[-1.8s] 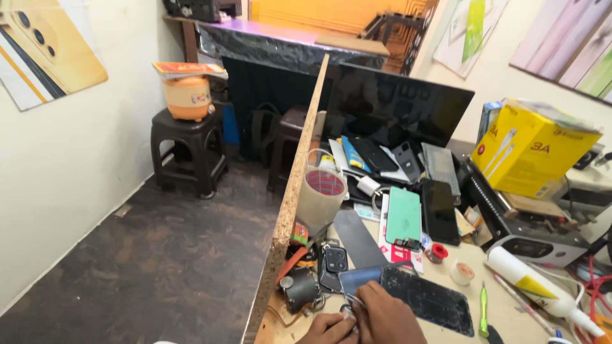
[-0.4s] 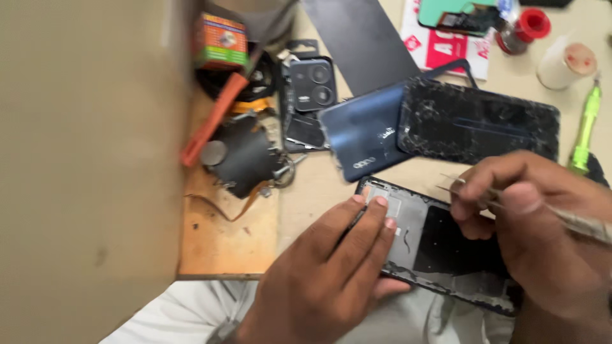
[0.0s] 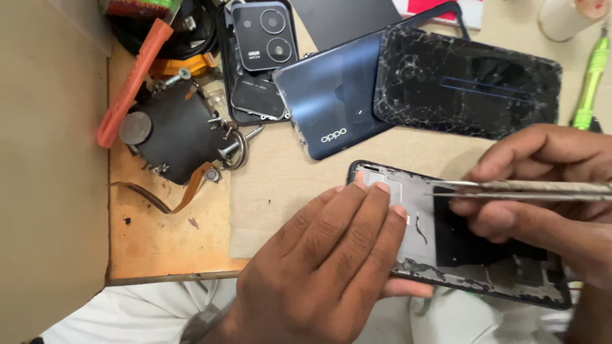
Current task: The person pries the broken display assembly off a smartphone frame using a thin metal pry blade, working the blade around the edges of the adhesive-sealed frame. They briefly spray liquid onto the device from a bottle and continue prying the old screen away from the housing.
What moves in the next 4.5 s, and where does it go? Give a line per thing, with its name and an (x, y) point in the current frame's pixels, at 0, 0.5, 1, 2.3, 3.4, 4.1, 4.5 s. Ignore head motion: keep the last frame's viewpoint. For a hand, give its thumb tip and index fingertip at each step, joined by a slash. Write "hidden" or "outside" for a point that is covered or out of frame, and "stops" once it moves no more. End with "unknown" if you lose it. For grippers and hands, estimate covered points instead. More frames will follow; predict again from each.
metal tweezers: (531, 190) (506, 176) (511, 184) (514, 208) (523, 214) (516, 203) (510, 201)
bare smartphone frame: (457, 235) (464, 236) (465, 238) (473, 244) (484, 242) (478, 231) (477, 229)
left hand: (432, 285)/(389, 210) (444, 287)/(400, 213) (450, 292)/(403, 214) (423, 265)/(402, 214) (428, 249)/(416, 210) (434, 257)/(411, 204) (410, 232)/(404, 198)
right hand: (483, 198)/(477, 170) (463, 181)/(461, 164) (472, 195)/(460, 176) (455, 209)/(441, 194) (464, 215)/(460, 193) (453, 208)/(445, 181) (442, 196)/(426, 182)

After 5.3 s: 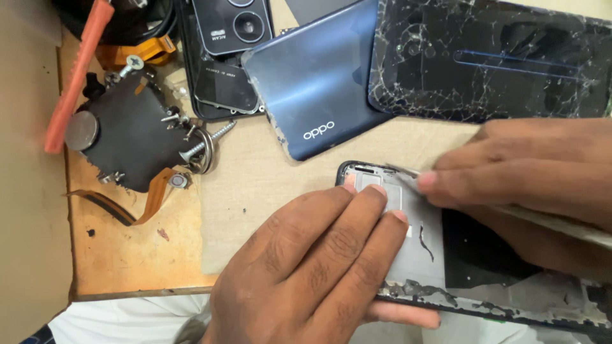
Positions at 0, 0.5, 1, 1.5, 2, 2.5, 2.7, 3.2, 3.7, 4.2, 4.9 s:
metal tweezers: (516, 211) (510, 176) (514, 167) (509, 163) (507, 147) (499, 141) (492, 139) (476, 120) (475, 122) (461, 102) (488, 88)
bare smartphone frame: (469, 247) (465, 229) (471, 213) (471, 205) (465, 194) (462, 178) (458, 175) (447, 163) (437, 157) stops
left hand: (379, 232)/(372, 200) (440, 284)/(394, 201) (442, 269)/(398, 190) (433, 250)/(394, 180) (438, 254)/(398, 171) (434, 234)/(394, 161) (396, 203)/(382, 153) (412, 213)/(380, 142) (375, 180)/(366, 125) (381, 196)/(366, 137) (400, 211)/(374, 142)
right hand: (458, 210)/(420, 181) (443, 181)/(431, 158) (452, 176)/(440, 151) (444, 170)/(422, 150) (436, 157)/(428, 136) (427, 149)/(421, 127) (424, 147)/(419, 125) (413, 133)/(400, 118) (408, 145)/(372, 130) (378, 121)/(333, 106) (439, 112)/(429, 92)

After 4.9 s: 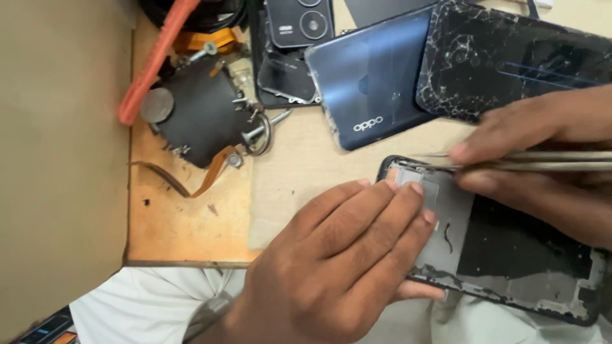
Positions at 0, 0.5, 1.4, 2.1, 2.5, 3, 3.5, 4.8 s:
metal tweezers: (531, 161) (548, 177) (550, 168) (542, 151) (539, 152) (535, 157) (536, 160) (528, 185)
bare smartphone frame: (486, 239) (474, 232) (467, 227) (464, 225) (459, 225) (458, 223) (457, 223) (451, 227)
left hand: (441, 289)/(419, 216) (414, 274)/(401, 224) (409, 279)/(401, 226) (404, 274)/(398, 222) (400, 273)/(393, 224) (402, 269)/(396, 223) (404, 272)/(396, 225) (399, 275)/(391, 228)
right hand: (475, 173)/(466, 152) (471, 163)/(477, 145) (458, 152)/(464, 133) (440, 145)/(444, 127) (430, 151)/(436, 136) (441, 149)/(447, 136) (437, 152)/(443, 139) (424, 171)/(427, 162)

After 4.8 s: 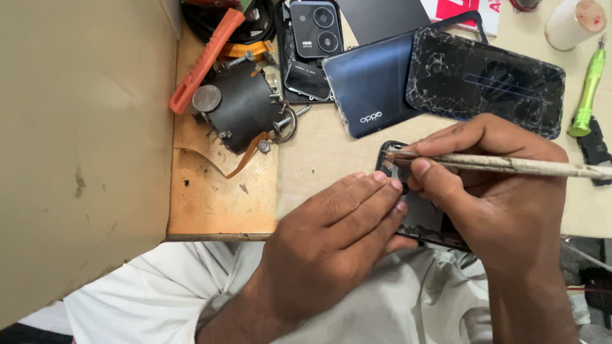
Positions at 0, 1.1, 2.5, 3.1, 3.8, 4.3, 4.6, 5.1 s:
right hand: (422, 160)/(425, 152) (433, 141)/(436, 141) (420, 151)/(422, 146) (428, 142)/(429, 142) (423, 148)/(425, 146) (431, 146)/(430, 144) (426, 151)/(425, 146) (422, 153)/(421, 148)

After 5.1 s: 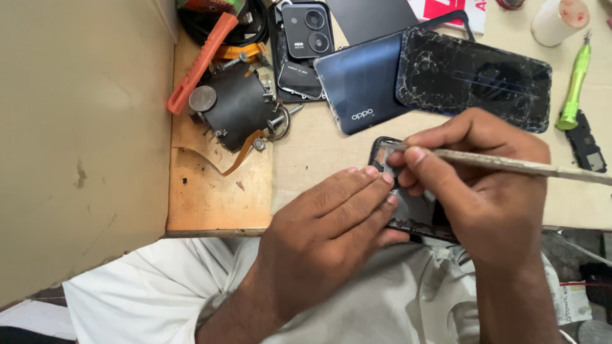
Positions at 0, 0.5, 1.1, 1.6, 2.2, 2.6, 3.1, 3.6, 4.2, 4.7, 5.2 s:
metal tweezers: (497, 163) (527, 162) (561, 115) (589, 76) stops
bare smartphone frame: (441, 196) (419, 166) stops
white spray bottle with yellow label: hidden outside outside outside outside hidden hidden hidden (458, 328) outside outside
left hand: (401, 239)/(394, 197) (378, 164)/(364, 128) (333, 95)/(339, 92) (332, 97)/(328, 96) (354, 110)/(334, 97) (357, 108)/(335, 104) (292, 90)/(275, 114) (393, 225)/(387, 157) (400, 280)/(407, 218) (425, 323)/(401, 253) (372, 285)/(368, 265)
right hand: (417, 150)/(416, 145) (442, 139)/(453, 123) (536, 80)/(527, 41) outside outside outside (474, 126)/outside outside (487, 128)/(443, 118) (407, 240)/(500, 138) (372, 220)/(410, 153)

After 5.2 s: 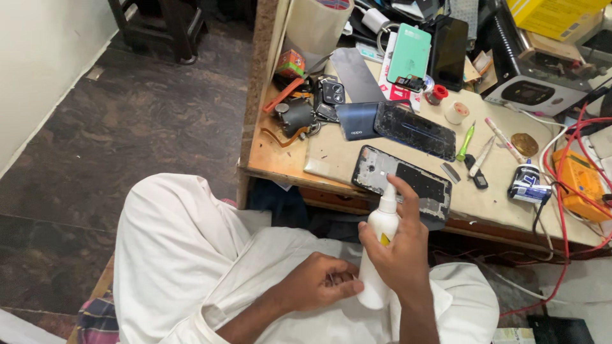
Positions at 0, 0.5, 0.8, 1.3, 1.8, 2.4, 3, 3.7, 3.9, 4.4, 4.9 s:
white spray bottle with yellow label: (379, 250) (402, 259) (406, 268) (430, 276) (464, 247) (469, 213) (434, 183) (424, 184) (429, 188) (433, 210) (461, 259)
left hand: (361, 288)/(358, 280) (346, 275)/(341, 275) (340, 276)/(336, 275) (335, 275)/(331, 279) (334, 277)/(328, 280) (337, 276)/(335, 276) (341, 276)/(338, 275) (341, 276)/(337, 275) (339, 275)/(337, 274) (335, 274)/(332, 274) (329, 273)/(326, 274)
right hand: (365, 226)/(390, 181) (390, 231)/(418, 193) (393, 240)/(421, 204) (418, 249)/(448, 215) (443, 227)/(462, 182) (438, 206)/(433, 157) (406, 179)/(385, 136) (392, 184)/(370, 139) (397, 186)/(379, 136) (406, 187)/(426, 137) (437, 235)/(467, 190)

